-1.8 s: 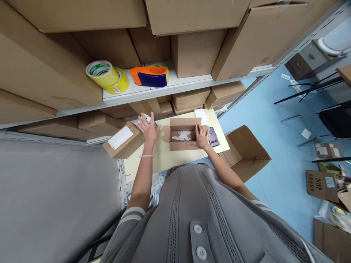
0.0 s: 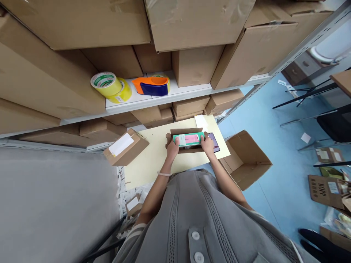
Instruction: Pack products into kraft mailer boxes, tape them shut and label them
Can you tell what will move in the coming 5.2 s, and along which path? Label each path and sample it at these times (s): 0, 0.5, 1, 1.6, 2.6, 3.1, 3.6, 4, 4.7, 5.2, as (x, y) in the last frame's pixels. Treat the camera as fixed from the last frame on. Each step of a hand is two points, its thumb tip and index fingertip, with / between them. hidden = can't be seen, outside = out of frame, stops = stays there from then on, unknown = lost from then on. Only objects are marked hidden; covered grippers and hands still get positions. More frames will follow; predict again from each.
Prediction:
small kraft mailer box with white label: (187, 142) (187, 142) (187, 142) (186, 140) (187, 140) (187, 140) (187, 140) (187, 139) (187, 140) (173, 144)
right hand: (202, 136)/(201, 138) (194, 142)/(198, 138) (193, 143)/(197, 140) (201, 139)/(201, 130) (199, 151)/(197, 144) (199, 147)/(197, 143) (201, 142)/(205, 134) (200, 142)/(202, 129) (199, 148)/(198, 139) (188, 147)/(185, 139)

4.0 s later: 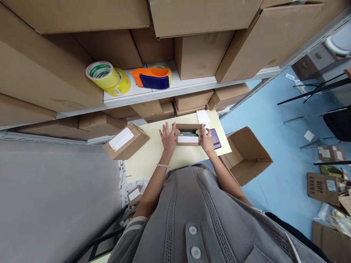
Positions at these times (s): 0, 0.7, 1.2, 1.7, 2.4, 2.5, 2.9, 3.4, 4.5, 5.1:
small kraft mailer box with white label: (188, 135) (188, 136) (174, 140) (172, 139) (171, 138) (171, 139) (171, 139) (170, 138) stops
orange and blue tape dispenser: (152, 77) (152, 77) (152, 77) (152, 77) (151, 77) (152, 79) (163, 83) (182, 133) (184, 132) (186, 132)
left hand: (174, 136)/(175, 124) (173, 141)/(175, 135) (161, 149)/(160, 142) (172, 147)/(167, 139) (168, 152)/(172, 139) (168, 153)/(172, 139) (168, 152)/(171, 139) (169, 152)/(172, 139) (176, 136)/(179, 136) (181, 137)/(181, 135)
right hand: (202, 138)/(204, 125) (200, 145)/(200, 136) (189, 144)/(186, 135) (188, 143)/(185, 134) (156, 83)/(155, 76) (150, 81)/(152, 76) (168, 72)/(172, 86) (181, 123)/(189, 129) (184, 121)/(193, 127) (185, 121)/(195, 126)

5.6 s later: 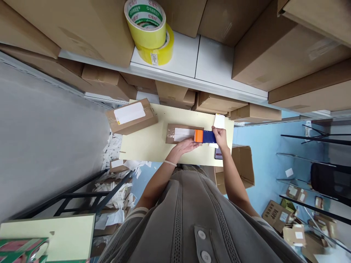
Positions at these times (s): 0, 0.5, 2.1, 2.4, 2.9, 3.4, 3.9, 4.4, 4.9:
orange and blue tape dispenser: (206, 137) (207, 137) (203, 133) (201, 133) (201, 133) (197, 135) (195, 137) (205, 138) (206, 137)
right hand: (212, 126)/(219, 136) (214, 126)/(219, 136) (202, 126)/(201, 132) (202, 126)/(202, 132) (200, 128)/(202, 133) (200, 130)/(203, 135) (199, 129)/(202, 133) (209, 130)/(210, 134) (210, 127)/(215, 135)

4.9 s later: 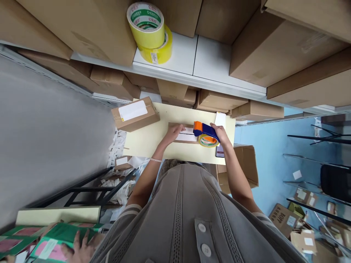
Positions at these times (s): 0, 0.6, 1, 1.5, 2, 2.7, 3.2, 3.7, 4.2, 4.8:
orange and blue tape dispenser: (206, 134) (195, 129) (194, 130) (218, 136) (213, 133) (204, 133) (205, 133) (205, 133) (211, 134) (241, 139)
left hand: (183, 125)/(185, 132) (183, 127)/(184, 132) (182, 128)/(183, 132) (183, 125)/(181, 132) (166, 122)/(167, 129) (166, 128)/(163, 135) (165, 130)/(164, 132) (191, 127)/(192, 121) stops
right hand: (209, 123)/(213, 131) (202, 119)/(210, 129) (202, 121)/(209, 132) (226, 129)/(231, 140) (221, 124)/(223, 135) (210, 125)/(213, 131) (211, 126)/(213, 132) (211, 125)/(213, 132) (214, 125)/(217, 135) (251, 132)/(259, 144)

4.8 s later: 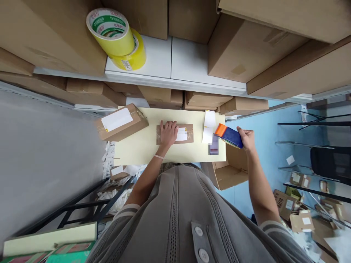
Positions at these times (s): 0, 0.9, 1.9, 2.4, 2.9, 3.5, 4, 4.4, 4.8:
orange and blue tape dispenser: (229, 136) (217, 144) (214, 144) (219, 142) (209, 144) (197, 145) (189, 138) (186, 137) (186, 139)
left hand: (178, 128)/(179, 124) (198, 137)/(201, 141) (199, 145)/(197, 147) (185, 135)/(186, 136) (196, 141)/(195, 143) (170, 135)/(170, 139) (167, 134)/(168, 135) (169, 131)/(165, 128) (171, 133)/(170, 124)
right hand: (237, 128)/(246, 139) (221, 134)/(231, 143) (217, 136)/(210, 142) (220, 133)/(216, 137) (205, 135)/(206, 143) (201, 134)/(213, 143) (191, 126)/(195, 135) (189, 127)/(193, 134) (189, 128)/(193, 135)

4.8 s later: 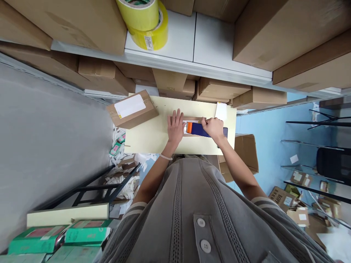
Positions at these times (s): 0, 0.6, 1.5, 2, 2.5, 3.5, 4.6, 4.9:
orange and blue tape dispenser: (199, 129) (203, 129) (231, 125) (216, 123) (214, 131) (216, 66) (205, 48) (205, 48)
right hand: (203, 119)/(206, 126) (206, 119)/(210, 129) (236, 114)/(241, 125) (217, 115)/(221, 118) (214, 122)/(217, 124) (245, 54)/(232, 72) (196, 119)/(195, 122) (187, 122)/(185, 124)

